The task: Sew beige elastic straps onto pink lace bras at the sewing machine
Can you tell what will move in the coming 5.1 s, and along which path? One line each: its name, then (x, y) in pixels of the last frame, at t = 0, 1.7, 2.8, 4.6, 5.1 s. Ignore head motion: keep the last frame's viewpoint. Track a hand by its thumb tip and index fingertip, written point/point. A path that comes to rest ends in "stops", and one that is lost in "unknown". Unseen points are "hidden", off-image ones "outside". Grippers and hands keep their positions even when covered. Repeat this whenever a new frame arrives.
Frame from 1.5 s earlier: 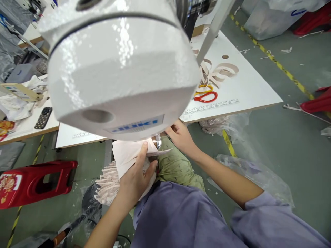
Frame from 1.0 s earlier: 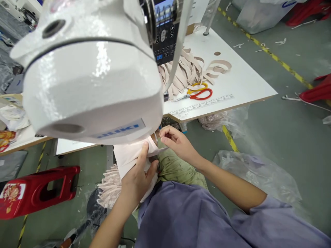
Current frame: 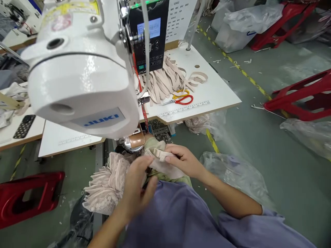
pink lace bra: (160, 163) (158, 155) stops
pink lace bra: hidden (125, 201) (137, 158) (133, 167) (134, 165)
left hand: (154, 178)/(156, 160) (111, 206)/(111, 219) (136, 149)/(138, 140) (133, 144)/(139, 142) (134, 144)/(140, 142)
right hand: (163, 157)/(166, 163) (135, 222)/(138, 211) (155, 117)/(156, 115) unknown

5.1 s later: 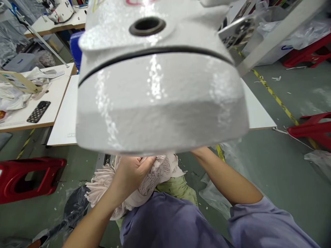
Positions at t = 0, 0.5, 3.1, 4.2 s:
pink lace bra: (149, 180) (145, 172) (153, 178) (153, 176)
left hand: (153, 155)/(157, 154) (168, 172)/(177, 166) (153, 159)/(157, 152) (148, 160)/(152, 154)
right hand: (155, 132)/(163, 134) (156, 132)/(164, 134) (156, 132)/(163, 133) (155, 132)/(157, 131)

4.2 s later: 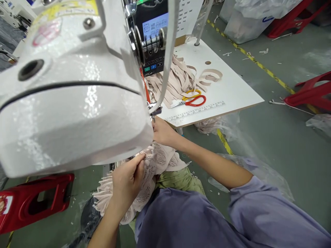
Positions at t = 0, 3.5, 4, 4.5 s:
pink lace bra: (147, 176) hidden hidden (163, 202)

